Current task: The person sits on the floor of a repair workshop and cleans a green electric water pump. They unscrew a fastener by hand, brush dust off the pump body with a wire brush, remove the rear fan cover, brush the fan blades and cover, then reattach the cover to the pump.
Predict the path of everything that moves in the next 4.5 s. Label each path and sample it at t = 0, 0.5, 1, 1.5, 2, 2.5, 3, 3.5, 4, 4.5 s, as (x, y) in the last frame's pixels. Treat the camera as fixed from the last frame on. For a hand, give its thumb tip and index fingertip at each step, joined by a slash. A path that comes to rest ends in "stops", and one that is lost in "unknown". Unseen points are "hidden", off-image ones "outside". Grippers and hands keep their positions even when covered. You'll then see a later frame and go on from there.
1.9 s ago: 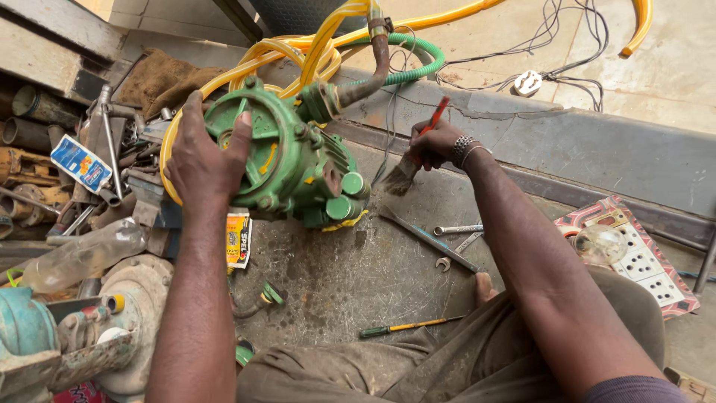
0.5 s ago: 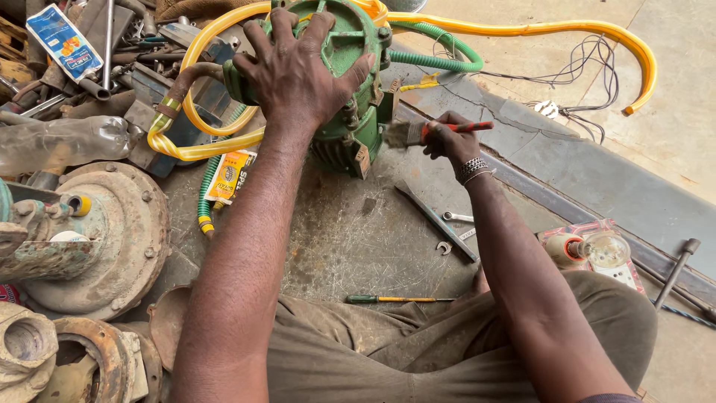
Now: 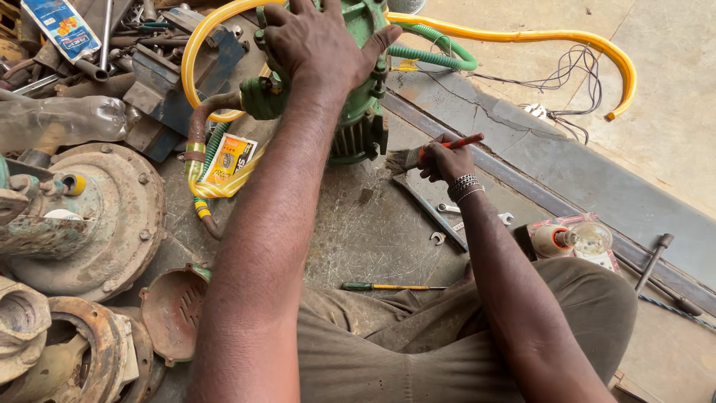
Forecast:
red-handled brush: (431, 152) (395, 163) (417, 156) (467, 109) (401, 127) (406, 167) (488, 152) (487, 180) (490, 186) (486, 180)
left hand: (389, 36)/(317, 2) (345, 26)/(315, 16) (345, 22)/(312, 3) (342, 17)/(318, 13) (340, 16)/(317, 11) (338, 15)/(316, 8) (342, 45)/(330, 6) (321, 49)/outside (375, 33)/outside (369, 42)/outside
right hand: (427, 140)/(428, 145) (405, 142)/(403, 142) (422, 142)/(421, 142) (469, 102)/(469, 105) (395, 128)/(396, 120) (398, 167)/(405, 167) (475, 153)/(488, 157) (464, 168)/(485, 165) (463, 153)/(482, 147) (447, 143)/(460, 130)

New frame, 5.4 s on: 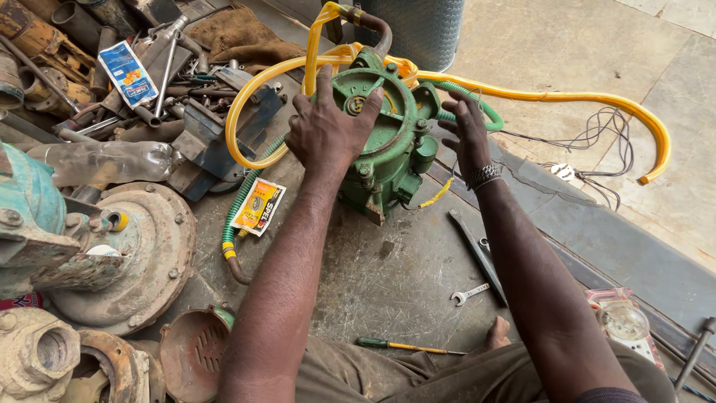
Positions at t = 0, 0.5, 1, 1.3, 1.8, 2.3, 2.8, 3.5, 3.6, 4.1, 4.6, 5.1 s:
green electric water pump: (378, 137) (356, 162) (321, 217) (323, 223) (368, 191) (366, 186) (355, 176) (346, 178) (345, 178) (351, 175) (343, 166) (343, 166)
thin black power cord with white plug: (576, 146) (576, 146) (576, 146) (576, 146) (576, 146) (576, 146) (576, 146) (576, 146) (576, 146) (563, 147) (523, 146) (464, 136)
left hand: (384, 94)/(321, 63) (354, 144)/(302, 117) (302, 215)/(252, 188) (288, 245)/(252, 222) (313, 240)/(306, 211) (291, 211)/(287, 192) (315, 186)/(293, 178) (301, 158)/(296, 158) (298, 149)/(293, 148) (300, 133)/(295, 129) (389, 227)/(383, 184) (323, 195)/(317, 194)
right hand: (461, 104)/(450, 95) (386, 109)/(386, 114) (326, 179)/(336, 174) (316, 211)/(327, 206) (348, 224)/(356, 223) (321, 222)/(331, 223) (398, 129)/(403, 112) (392, 162)/(396, 154) (400, 173)/(401, 162) (441, 230)/(452, 223) (424, 246)/(420, 237) (467, 124)/(468, 130)

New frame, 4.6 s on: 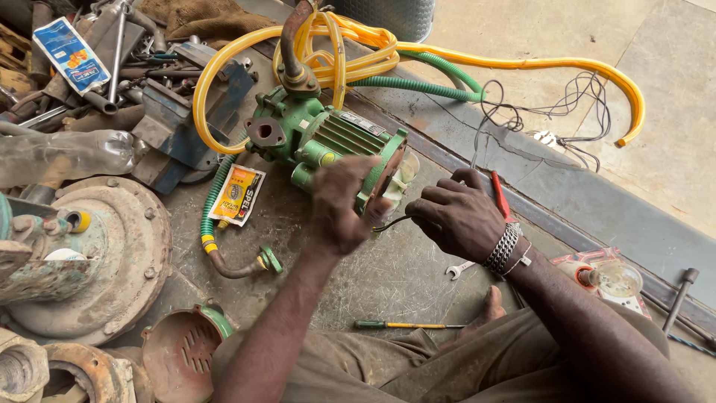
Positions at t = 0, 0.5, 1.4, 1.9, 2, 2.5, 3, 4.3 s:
green electric water pump: (327, 143) (327, 143) (332, 152) (330, 149) (332, 151) (332, 152) (332, 153) (335, 160)
thin black power cord with white plug: (509, 114) (439, 109) (488, 134) stops
left hand: (383, 204)/(373, 160) (308, 176)/(300, 177) (305, 188)/(297, 157) (310, 192)/(297, 161) (313, 188)/(297, 160) (314, 189)/(298, 159) (317, 185)/(294, 159) (357, 213)/(364, 204)
right hand: (419, 222)/(414, 213) (453, 93)/(454, 99) (401, 196)/(418, 154) (396, 223)/(401, 172) (399, 209)/(412, 163) (410, 216)/(415, 173) (428, 190)/(444, 155) (403, 142)/(387, 139)

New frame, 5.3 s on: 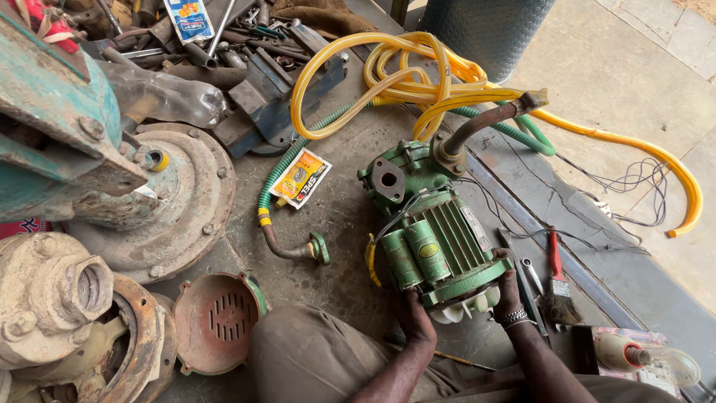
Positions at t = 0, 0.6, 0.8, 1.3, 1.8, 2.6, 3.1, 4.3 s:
green electric water pump: (431, 229) (411, 243) (401, 248) (403, 226) (418, 184) (417, 134) (406, 111) (403, 139)
left hand: (409, 285)/(406, 272) (383, 295)/(391, 284) (372, 301)/(380, 290) (367, 285)/(373, 273) (406, 227)/(409, 212) (381, 174)/(380, 170) (393, 179)/(381, 174) (371, 203)/(367, 197)
right hand: (514, 266)/(490, 247) (494, 284)/(469, 257) (483, 287)/(459, 269) (488, 265)/(470, 259) (503, 184)/(477, 196) (477, 81)/(453, 111) (451, 158)/(452, 143) (437, 195)/(447, 174)

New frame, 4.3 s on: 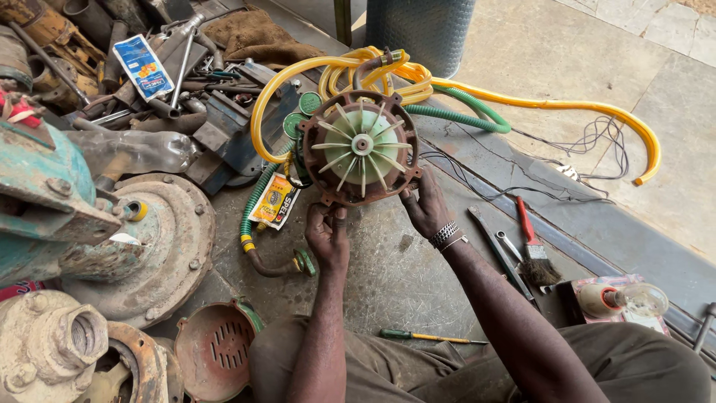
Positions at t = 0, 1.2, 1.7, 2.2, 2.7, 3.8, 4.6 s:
green electric water pump: (358, 146) (337, 152) (352, 126) (352, 121) (355, 122) (356, 122) (348, 129)
red-handled brush: (530, 241) (530, 241) (526, 231) (418, 131) (335, 222) (480, 103) (433, 71)
left hand: (341, 209)/(337, 205) (327, 211)/(325, 207) (345, 188)/(340, 189) (353, 183)/(351, 183) (359, 178)/(356, 178) (356, 177)/(353, 175) (347, 179)/(343, 174)
right hand: (401, 190)/(406, 168) (488, 217)/(492, 207) (509, 237)/(538, 232) (453, 131)/(451, 106) (397, 201)/(374, 187) (478, 96)/(484, 92) (430, 83)/(437, 73)

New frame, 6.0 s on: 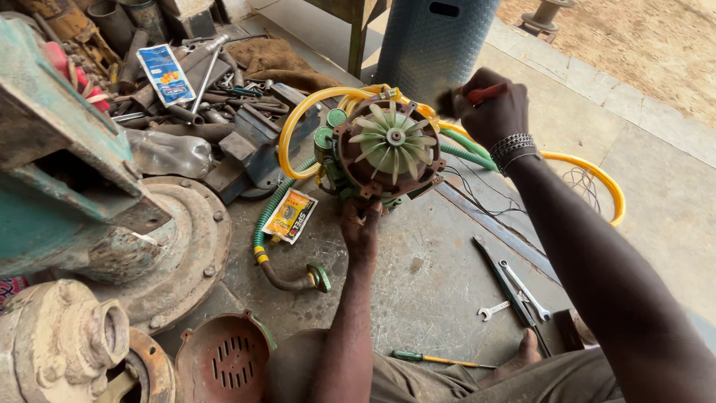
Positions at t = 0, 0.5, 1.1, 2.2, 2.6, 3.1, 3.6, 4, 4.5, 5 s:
green electric water pump: (383, 148) (385, 156) (385, 163) (381, 159) (379, 161) (381, 160) (385, 157) (381, 159) (379, 158) (383, 154)
red-handled brush: (470, 98) (309, 113) (341, 136) (385, 76) (368, 39) (372, 31) (397, 75) (370, 37) (424, 64) (438, 93)
left hand: (378, 197)/(373, 197) (383, 197)/(379, 197) (386, 199)/(382, 198) (373, 213)/(368, 214) (368, 215)/(363, 207) (372, 217)/(368, 215) (372, 213)/(368, 212) (371, 214)/(367, 215) (369, 213)/(365, 208) (374, 210)/(368, 204)
right hand: (457, 95)/(466, 96) (312, 116)/(314, 115) (341, 113)/(344, 114) (398, 73)/(393, 65) (376, 63)/(372, 59) (377, 56)/(384, 54) (398, 80)/(414, 76) (379, 72)/(383, 64) (419, 89)/(425, 83) (430, 109)/(441, 105)

